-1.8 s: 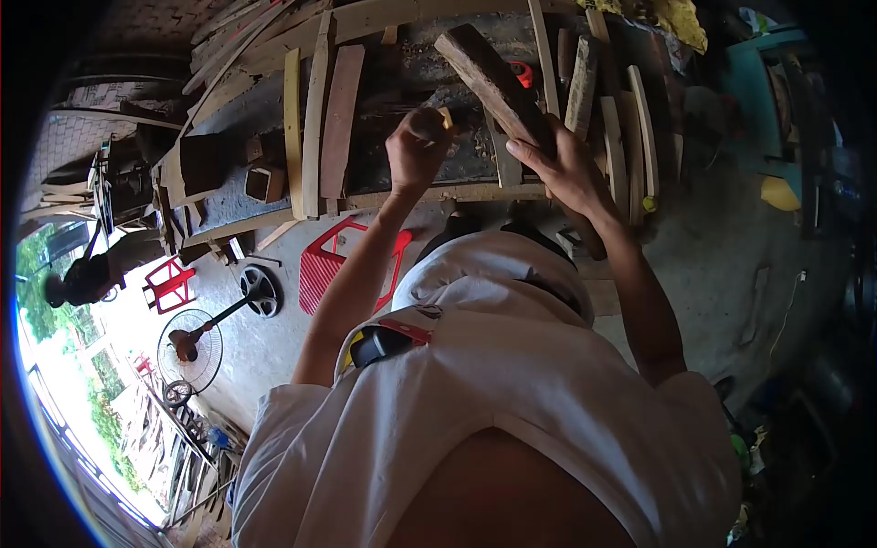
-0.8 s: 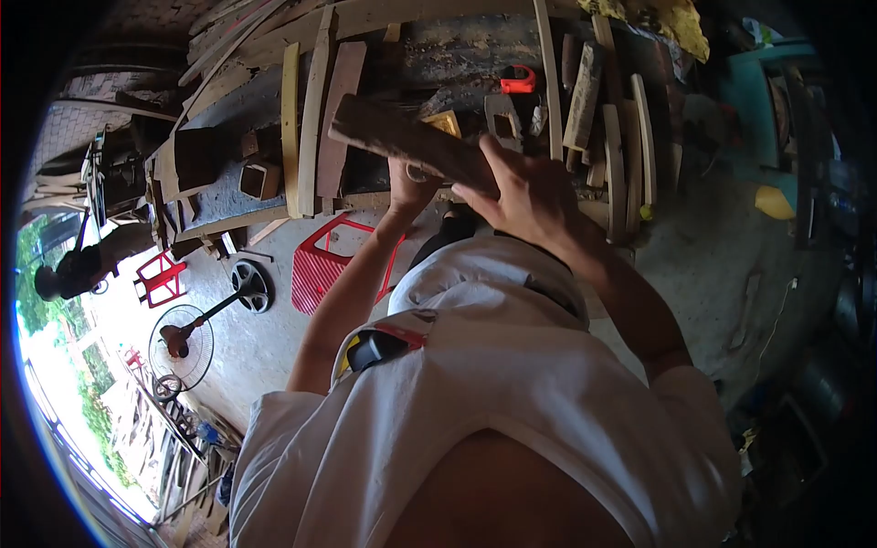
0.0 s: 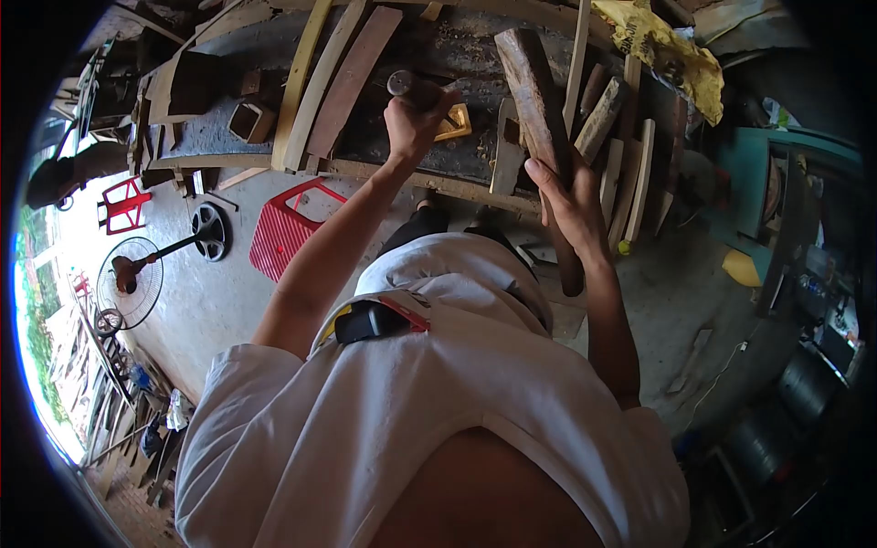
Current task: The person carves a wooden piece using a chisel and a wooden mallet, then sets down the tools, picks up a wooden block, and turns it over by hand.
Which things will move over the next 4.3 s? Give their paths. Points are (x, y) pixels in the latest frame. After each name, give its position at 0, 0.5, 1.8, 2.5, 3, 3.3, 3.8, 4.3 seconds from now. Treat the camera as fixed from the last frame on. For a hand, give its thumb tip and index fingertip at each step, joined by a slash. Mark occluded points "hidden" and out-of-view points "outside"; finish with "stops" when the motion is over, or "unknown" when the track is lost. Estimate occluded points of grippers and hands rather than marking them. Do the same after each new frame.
long wooden mallet: (548, 140) (542, 137) (572, 110) (527, 105) (552, 111) (551, 127) (543, 99) (568, 124)
wooden-handled chisel: (423, 96) (434, 91) (456, 82) (486, 97) (446, 73) (449, 73) (490, 96) (426, 74)
left hand: (455, 96)/(440, 96) (463, 107)/(455, 96) (474, 99)/(462, 88) (503, 107)/(495, 87) (470, 92)/(463, 82) (471, 89)/(468, 80) (504, 110)/(500, 91) (451, 89)/(453, 79)
right hand: (530, 162)/(536, 153) (527, 161)/(533, 150) (554, 138)/(561, 131) (506, 127)/(533, 101) (531, 133)/(544, 112) (533, 145)/(545, 135) (521, 117)/(546, 96) (545, 136)/(550, 132)

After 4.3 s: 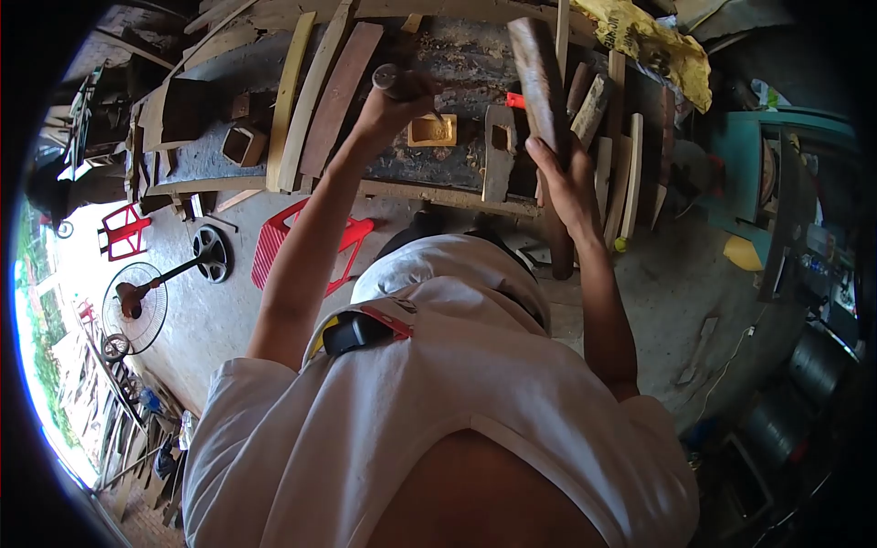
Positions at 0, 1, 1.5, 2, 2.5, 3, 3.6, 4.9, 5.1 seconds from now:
long wooden mallet: (551, 127) (511, 111) (544, 127) (544, 132) (549, 149) (549, 145) (530, 128) (552, 115) (537, 103)
wooden-handled chisel: (408, 89) (468, 117) (449, 100) (426, 109) (505, 154) (431, 86) (468, 126) (433, 104) (449, 106)
small hollowed yellow wooden piece: (432, 130) (432, 130) (432, 130) (432, 130) (413, 130) (420, 142) stops
left hand: (434, 102)/(435, 92) (488, 128)/(481, 113) (469, 119)/(460, 107) (448, 122)/(448, 113) (506, 157)/(505, 143) (451, 104)/(451, 93) (489, 135)/(485, 117) (459, 118)/(458, 108) (472, 119)/(468, 107)
right hand: (528, 142)/(534, 136) (487, 143)/(523, 110) (521, 149)/(534, 128) (521, 158)/(530, 157) (518, 178)/(540, 157) (531, 173)/(541, 161) (507, 158)/(534, 132) (526, 139)/(539, 125) (501, 134)/(530, 110)

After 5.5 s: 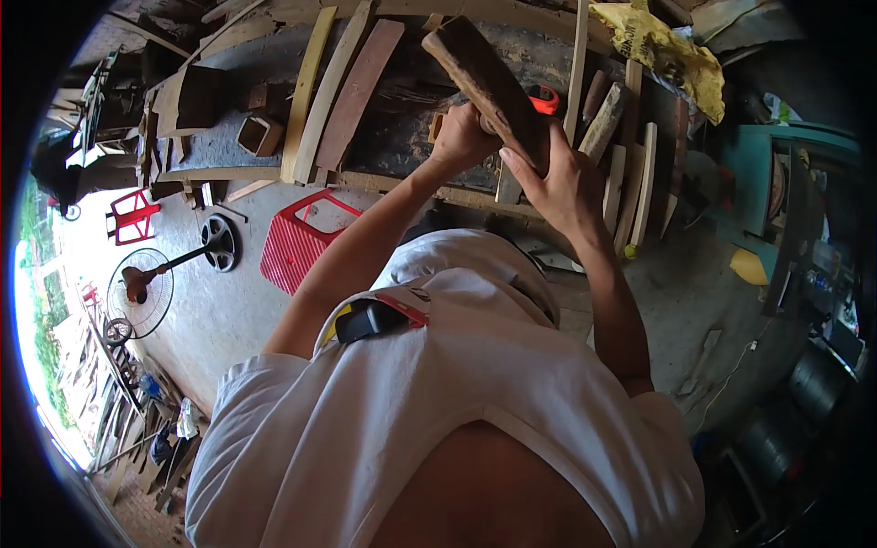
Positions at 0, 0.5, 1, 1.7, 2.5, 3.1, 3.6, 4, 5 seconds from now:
long wooden mallet: (519, 126) (566, 149) (567, 133) (535, 123) (563, 147) (515, 136) (560, 147) (562, 126) (560, 156)
wooden-handled chisel: (486, 123) (433, 84) (466, 104) (490, 116) (445, 102) (477, 123) (417, 99) (454, 105) (409, 97)
left hand: (511, 131)/(503, 112) (457, 102)/(459, 92) (486, 122)/(483, 114) (510, 129)/(507, 107) (470, 112)/(466, 102) (500, 130)/(492, 108) (448, 106)/(444, 98) (481, 117)/(474, 106) (438, 105)/(429, 93)
right hand: (506, 150)/(538, 128) (549, 161)/(554, 161) (546, 155)/(552, 144) (511, 151)/(547, 126) (541, 163)/(555, 149) (498, 162)/(532, 140) (539, 159)/(549, 150) (527, 147)/(555, 123) (538, 171)/(555, 153)

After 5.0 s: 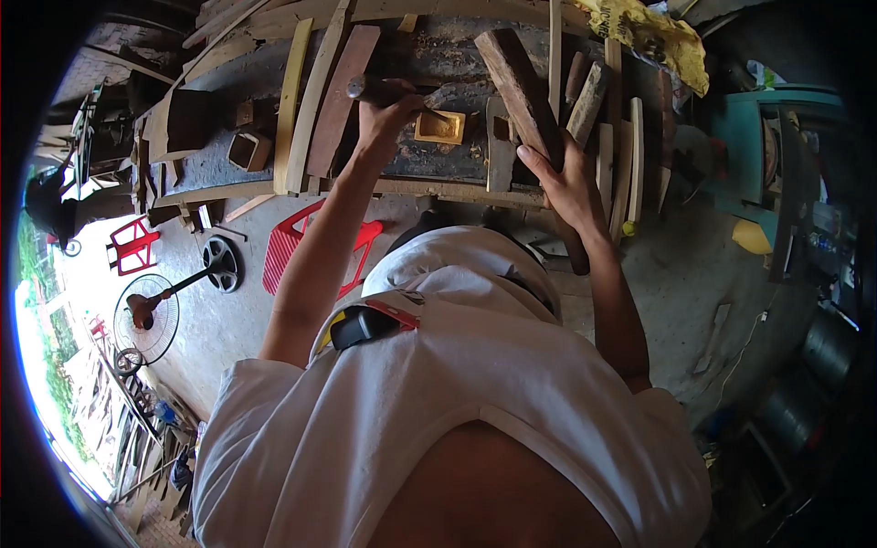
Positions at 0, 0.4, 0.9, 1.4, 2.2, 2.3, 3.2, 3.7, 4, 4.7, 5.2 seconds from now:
long wooden mallet: (543, 134) (544, 124) (494, 119) (533, 134) (494, 115) (505, 111) (535, 129) (495, 116) (504, 110) (530, 126) (489, 116)
wooden-handled chisel: (389, 95) (419, 101) (442, 111) (399, 101) (446, 112) (444, 107) (426, 103) (441, 105) (451, 103) (424, 105) (450, 114)
left hand: (418, 99)/(408, 89) (445, 109)/(440, 102) (470, 123)/(459, 105) (428, 99)/(424, 97) (475, 119)/(464, 105) (472, 115)/(461, 101) (449, 113)/(447, 103) (471, 112)/(456, 100) (474, 117)/(464, 107) (449, 119)/(448, 109) (478, 125)/(465, 107)
right hand: (522, 150)/(538, 132) (523, 146)/(541, 123) (477, 148)/(508, 125) (515, 149)/(532, 130) (481, 140)/(510, 118) (487, 138)/(517, 115) (514, 149)/(528, 129) (478, 142)/(513, 123) (491, 138)/(521, 120) (508, 148)/(523, 127) (473, 154)/(511, 127)

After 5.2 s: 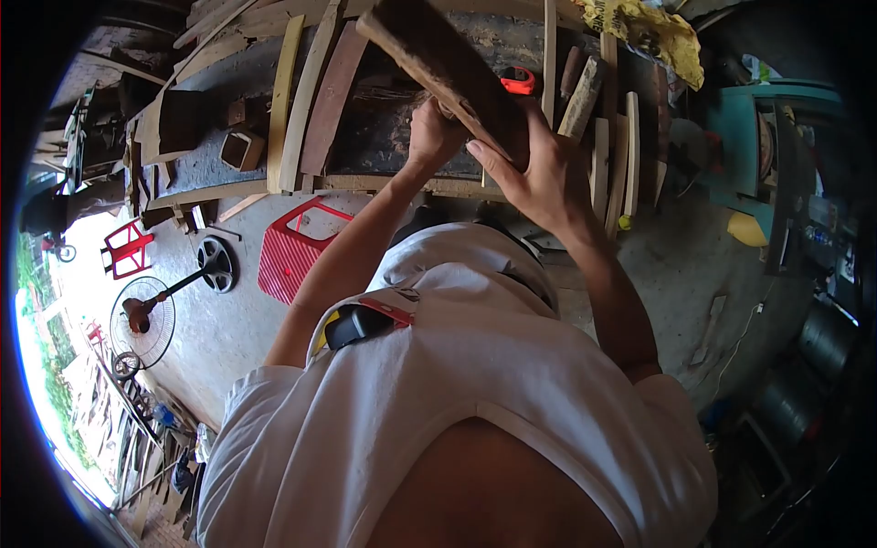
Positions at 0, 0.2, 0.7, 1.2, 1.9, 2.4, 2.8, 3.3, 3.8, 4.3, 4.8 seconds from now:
long wooden mallet: (486, 112) (498, 113) (522, 128) (494, 93) (535, 125) (484, 111) (510, 107) (541, 124) (528, 114) (534, 119) (514, 104)
wooden-handled chisel: (445, 110) (432, 100) (418, 92) (448, 96) (406, 96) (439, 104) (441, 96) (440, 100) (440, 93) (426, 98) (466, 106)
left hand: (474, 121)/(460, 102) (459, 112)/(449, 98) (449, 103)/(444, 93) (478, 110)/(459, 87) (437, 100)/(432, 96) (476, 113)/(460, 93) (468, 111)/(461, 101) (464, 110)/(459, 102) (466, 109)/(459, 94) (453, 109)/(449, 100) (487, 120)/(474, 100)
right hand: (470, 151)/(508, 123) (485, 142)/(518, 122) (507, 149)/(530, 126) (481, 118)/(517, 99) (517, 138)/(533, 124) (474, 141)/(511, 117) (490, 133)/(515, 112) (518, 141)/(535, 121) (506, 134)/(528, 110) (512, 142)/(528, 124) (494, 139)/(524, 110)

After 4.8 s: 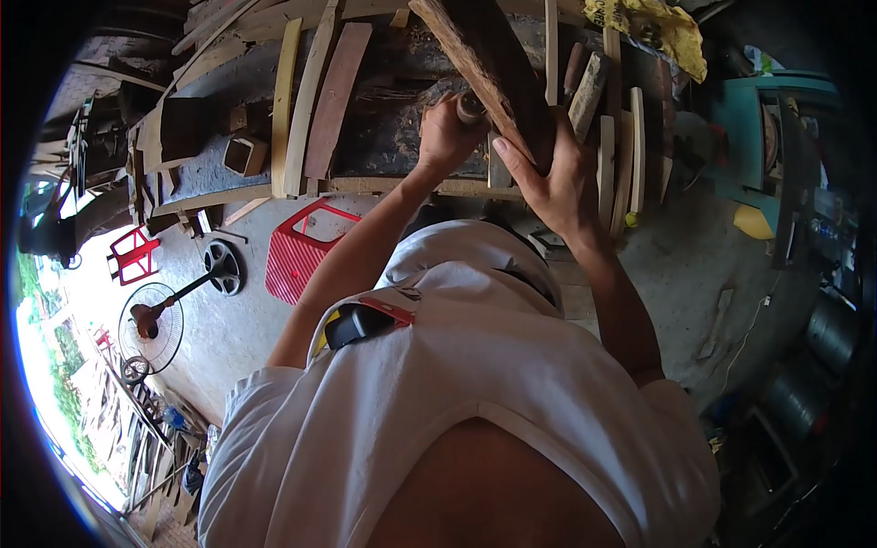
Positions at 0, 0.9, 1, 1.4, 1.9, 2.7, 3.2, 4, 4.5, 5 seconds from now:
long wooden mallet: (518, 107) (488, 119) (505, 123) (536, 146) (534, 139) (523, 108) (537, 132) (497, 112) (540, 121) (542, 133)
wooden-handled chisel: (469, 107) (448, 116) (426, 97) (408, 94) (429, 96) (438, 82) (398, 91) (462, 115) (415, 81) (429, 95)
left hand: (491, 121)/(477, 100) (475, 124)/(469, 104) (455, 112)/(449, 93) (439, 116)/(439, 102) (448, 124)/(446, 105) (463, 102)/(453, 91) (428, 93)/(418, 85) (483, 122)/(475, 106) (446, 87)/(435, 87) (458, 103)/(441, 94)
right hand: (498, 144)/(528, 112) (483, 156)/(515, 132) (491, 152)/(522, 129) (520, 168)/(546, 141) (515, 165)/(539, 142) (498, 133)/(522, 117) (517, 153)/(537, 131) (493, 140)/(524, 112) (518, 141)/(532, 126) (524, 154)/(546, 135)

